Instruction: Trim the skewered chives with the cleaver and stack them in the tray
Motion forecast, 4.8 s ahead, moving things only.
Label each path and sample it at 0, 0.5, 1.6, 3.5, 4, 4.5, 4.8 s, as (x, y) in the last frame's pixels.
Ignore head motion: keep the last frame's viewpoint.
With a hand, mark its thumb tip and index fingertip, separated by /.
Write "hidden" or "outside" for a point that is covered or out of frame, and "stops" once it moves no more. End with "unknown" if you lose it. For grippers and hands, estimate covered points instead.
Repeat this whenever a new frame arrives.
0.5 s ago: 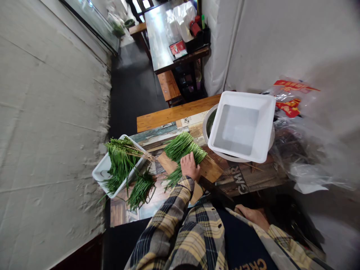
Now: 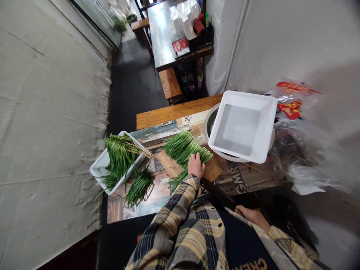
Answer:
cleaver: (218, 195) (220, 193) (214, 202) (190, 178) (185, 192) stops
bunch of skewered chives: (198, 156) (196, 165) stops
handful of chive tips: hidden hidden (171, 193) (175, 196) (146, 183) (147, 176) hidden
left hand: (203, 164)/(199, 152) (179, 172)/(174, 165) (194, 182)/(188, 170) (190, 183)/(192, 181) (152, 190)/(152, 186) (152, 176)/(150, 170) (172, 169)/(173, 164)
right hand: (240, 218)/(237, 217) (244, 217)/(241, 215) (233, 206)/(226, 200) (204, 198)/(205, 195) (205, 204)/(205, 202) (201, 200)/(202, 198) (208, 178)/(207, 178)

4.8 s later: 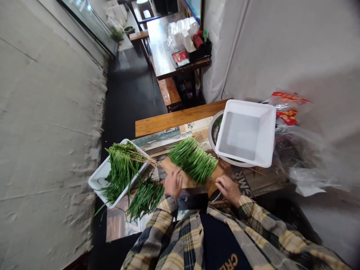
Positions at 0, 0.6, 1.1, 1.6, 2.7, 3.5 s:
bunch of skewered chives: (204, 168) (207, 166) (197, 179) (200, 161) (187, 157) (194, 156)
left hand: (181, 177)/(181, 171) (201, 174)/(201, 167) (195, 184)/(197, 180) (193, 163)/(192, 156) (176, 161)/(176, 156) (173, 165)/(171, 158)
right hand: (217, 185)/(217, 184) (222, 169)/(219, 170) (214, 178)/(212, 179) (212, 162)/(212, 163) (201, 159)/(199, 158) (211, 160)/(207, 155)

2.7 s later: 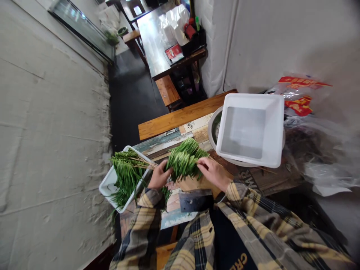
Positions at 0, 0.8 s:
bunch of skewered chives: (186, 162) (194, 159)
right hand: (200, 165)/(198, 164) (212, 163)/(208, 157)

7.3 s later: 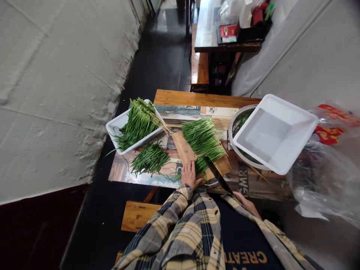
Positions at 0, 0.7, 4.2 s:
cleaver: (217, 175) (206, 171) (198, 174)
left hand: (201, 178)/(194, 161) (194, 169)/(195, 164) (142, 125)/(143, 125)
right hand: (235, 203)/(230, 195) (216, 198)/(214, 189) (214, 201)/(212, 195)

